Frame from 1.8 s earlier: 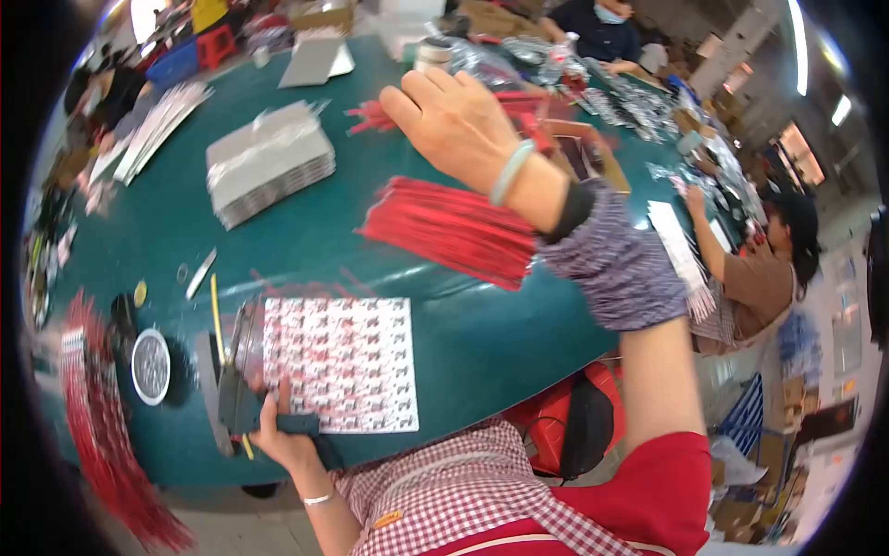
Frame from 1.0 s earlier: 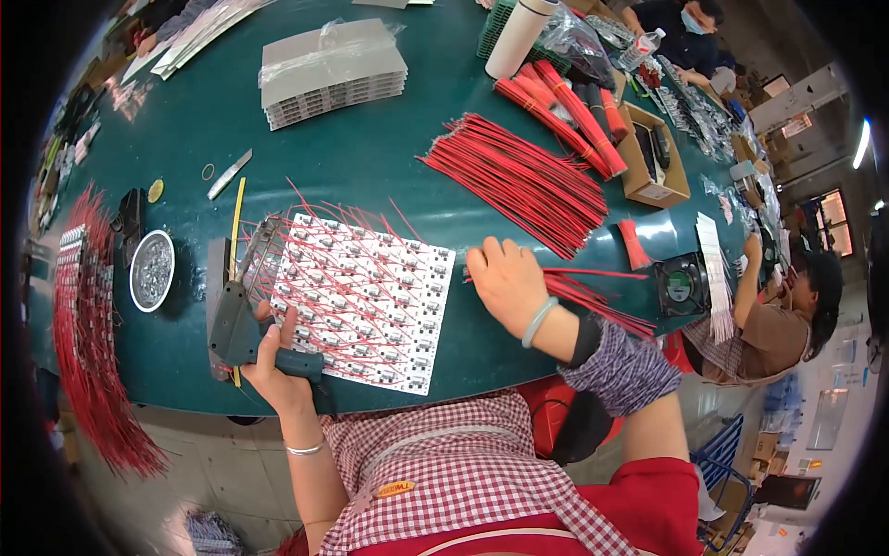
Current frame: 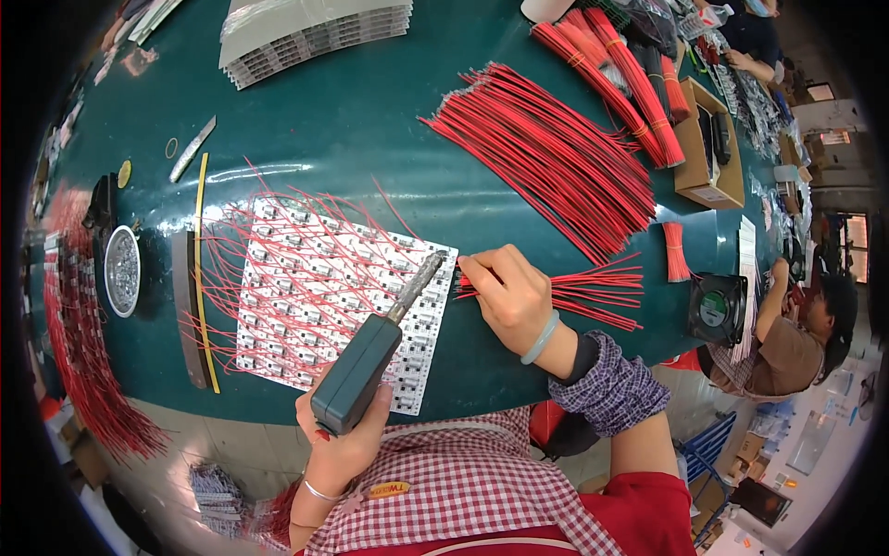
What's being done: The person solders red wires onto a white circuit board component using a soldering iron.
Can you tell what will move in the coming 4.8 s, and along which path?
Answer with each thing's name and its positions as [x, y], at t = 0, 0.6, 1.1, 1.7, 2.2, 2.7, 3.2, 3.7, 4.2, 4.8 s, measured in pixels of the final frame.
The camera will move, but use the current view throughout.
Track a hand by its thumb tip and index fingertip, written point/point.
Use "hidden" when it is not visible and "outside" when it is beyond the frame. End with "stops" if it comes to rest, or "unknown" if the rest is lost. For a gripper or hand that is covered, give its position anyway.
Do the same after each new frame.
dark green soldering gun: [369, 347] [371, 347] [366, 349] [371, 352] [335, 355] [333, 366] [336, 367] [362, 359] [382, 349] [385, 346]
handful of red wires: [556, 289] [554, 289] [555, 291] [557, 289] [606, 288] [647, 244] [563, 294] stops
left hand: [384, 388]/[371, 375] [385, 387]/[376, 370] [382, 390]/[370, 372] [385, 392]/[372, 367] [360, 395]/[338, 374] [349, 403]/[331, 374] [363, 401]/[344, 387] [377, 399]/[364, 378] [388, 390]/[381, 370] [389, 387]/[383, 372]
right hand: [478, 279]/[466, 259] [482, 278]/[473, 265] [491, 281]/[466, 258] [496, 285]/[463, 253] [528, 262]/[526, 256] [530, 244]/[533, 229] [486, 284]/[468, 246] [485, 283]/[467, 260] stops

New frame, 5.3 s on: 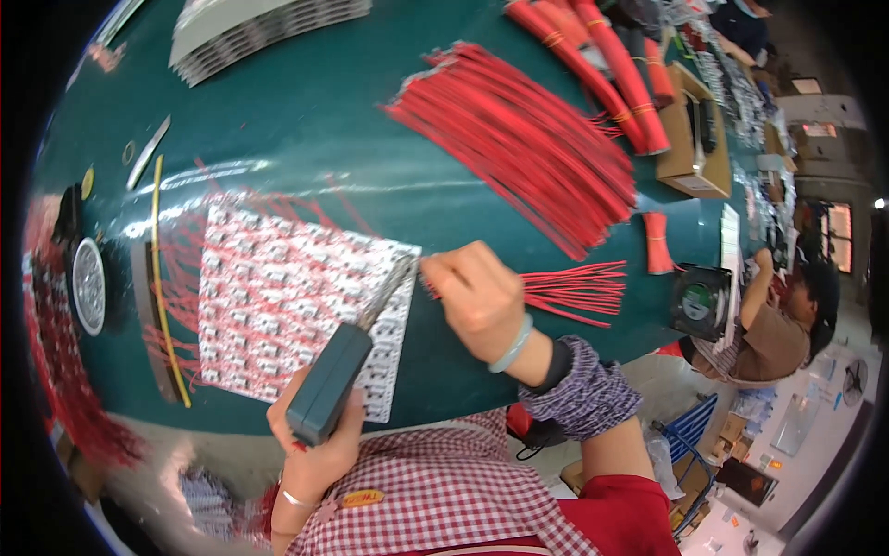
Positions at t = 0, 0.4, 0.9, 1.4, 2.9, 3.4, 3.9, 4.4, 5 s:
dark green soldering gun: [342, 354] [337, 359] [340, 362] [334, 363] [333, 384] [345, 380] [349, 378] [346, 383] [368, 387]
left hand: [350, 393]/[339, 380] [344, 396]/[335, 384] [348, 403]/[342, 389] [345, 398]/[333, 389] [346, 422]/[328, 394] [353, 419]/[342, 400] [353, 414]/[344, 407] [349, 422]/[343, 408] [366, 426]/[355, 411]
right hand: [441, 281]/[432, 264] [439, 282]/[425, 265] [446, 279]/[427, 261] [430, 290]/[424, 267] [455, 300]/[426, 270] [446, 299]/[426, 280] [437, 302]/[424, 282] stops

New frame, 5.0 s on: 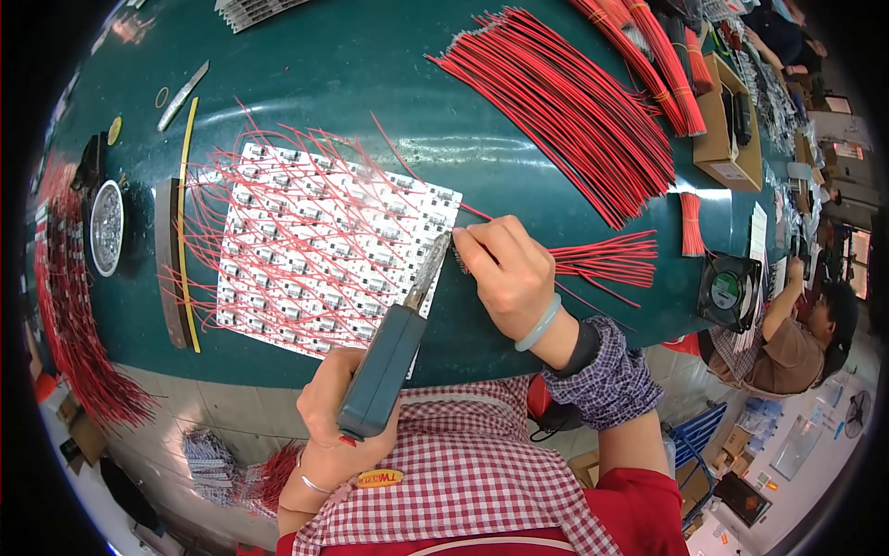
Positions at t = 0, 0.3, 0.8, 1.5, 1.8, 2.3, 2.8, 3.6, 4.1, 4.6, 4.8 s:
dark green soldering gun: [394, 338] [375, 350] [357, 352] [367, 352] [375, 352] [383, 350] [382, 357] [365, 374] [360, 373] [374, 373] [376, 372]
handful of red wires: [561, 260] [560, 261] [556, 273] [557, 275] [557, 275] [556, 275] [555, 275] [556, 277] [552, 285] stops
left hand: [387, 380]/[378, 362] [379, 392]/[370, 374] [366, 391]/[354, 367] [371, 391]/[360, 368] [375, 389]/[366, 368] [376, 393]/[367, 380] [377, 399]/[368, 382] [370, 408]/[364, 389] [367, 405]/[360, 387] [374, 406]/[364, 386] [373, 408]/[366, 394]
right hand: [471, 257]/[464, 234] [471, 255]/[465, 235] [486, 266]/[457, 229] [477, 273]/[460, 249] [478, 275]/[459, 252] [472, 276]/[459, 255] [482, 276]/[456, 251] [475, 275]/[458, 251] [481, 293]/[450, 253] [475, 297]/[450, 272] [466, 298]/[453, 275]

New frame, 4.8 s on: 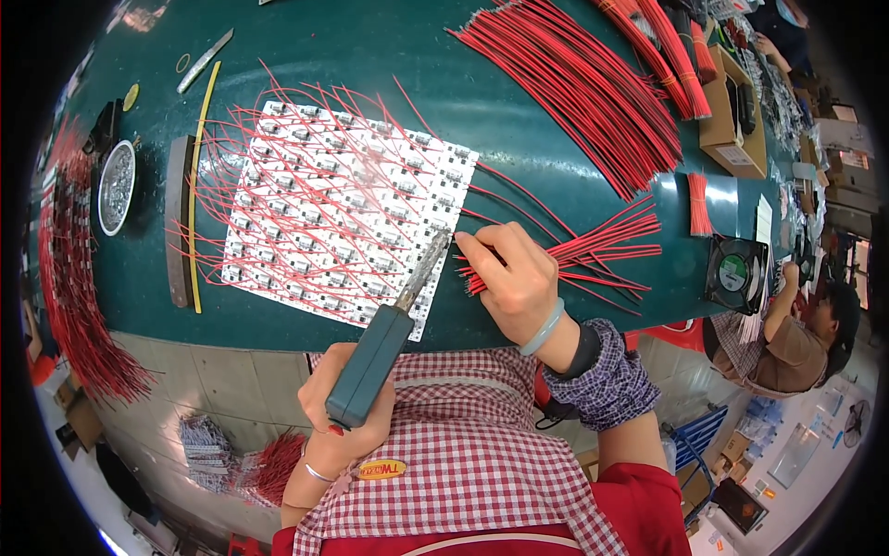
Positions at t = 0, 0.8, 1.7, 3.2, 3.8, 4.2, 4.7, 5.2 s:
dark green soldering gun: [383, 336] [377, 346] [373, 352] [377, 361] [387, 362] [389, 360] [384, 362] [353, 368]
handful of red wires: [565, 253] [564, 254] [561, 253] [556, 266] [557, 266] [556, 265] [553, 265] [566, 275]
left hand: [379, 375]/[373, 359] [375, 381]/[371, 366] [375, 389]/[370, 370] [375, 396]/[367, 378] [380, 401]/[371, 382] [380, 402]/[372, 384] [378, 400]/[371, 384] [366, 401]/[356, 379]
right hand: [479, 263]/[467, 236] [479, 263]/[466, 237] [475, 262]/[465, 237] [468, 280]/[457, 258] [474, 278]/[456, 256] [468, 279]/[458, 257] [466, 279]/[458, 259] [480, 293]/[461, 269]

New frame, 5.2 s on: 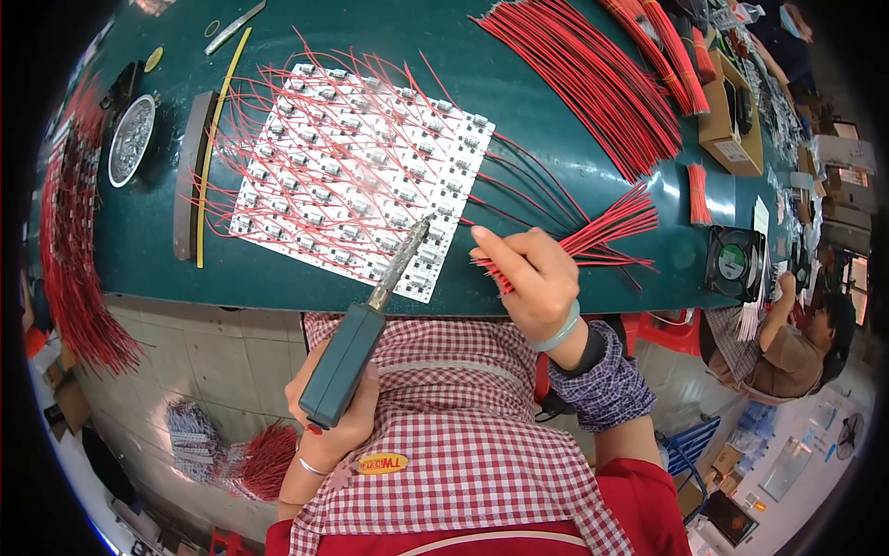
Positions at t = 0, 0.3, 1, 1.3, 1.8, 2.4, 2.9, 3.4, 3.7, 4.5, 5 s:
dark green soldering gun: [356, 336] [359, 339] [372, 343] [378, 341] [385, 339] [385, 345] [377, 351] [390, 342] [373, 351] [355, 353] [365, 359]
handful of red wires: [576, 243] [566, 249] [562, 254] [561, 255] [559, 255] [558, 257] [557, 256] [557, 256] [557, 256] [557, 263] [554, 269]
left hand: [366, 372]/[358, 348] [367, 374]/[359, 352] [373, 375]/[368, 355] [373, 377]/[368, 355] [377, 379]/[369, 361] [376, 384]/[369, 365] [373, 386]/[368, 366] [379, 380]/[372, 363] [371, 382]/[369, 369] [364, 386]/[356, 365] [367, 390]/[362, 372]
right hand: [490, 262]/[476, 231] [489, 268]/[458, 223] [489, 274]/[463, 237] [486, 276]/[462, 240] [484, 274]/[462, 240] [482, 272]/[462, 242] [479, 269]/[461, 242] [470, 270]/[463, 244] [468, 268]/[462, 242] [485, 282]/[452, 244] [480, 290]/[453, 260]

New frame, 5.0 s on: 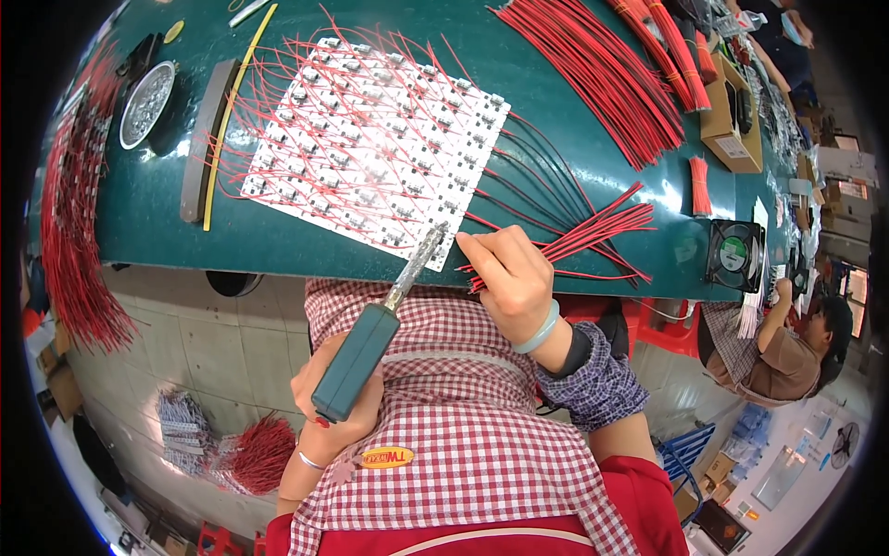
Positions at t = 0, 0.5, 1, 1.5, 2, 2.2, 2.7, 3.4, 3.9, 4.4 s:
dark green soldering gun: [369, 334] [387, 332] [375, 339] [385, 338] [368, 346] [359, 343] [353, 346] [366, 349] [376, 348] [366, 355]
left hand: [370, 367]/[366, 346] [375, 371]/[369, 355] [371, 372]/[367, 358] [376, 376]/[368, 361] [369, 376]/[367, 360] [367, 378]/[362, 359] [363, 381]/[354, 361] [368, 383]/[362, 364] [369, 384]/[365, 372] [366, 387]/[361, 373]
right hand: [488, 268]/[464, 234] [487, 268]/[463, 235] [485, 266]/[462, 235] [474, 262]/[466, 239] [476, 261]/[467, 239] [484, 259]/[469, 238] [487, 267]/[460, 238] [481, 277]/[462, 253] stops

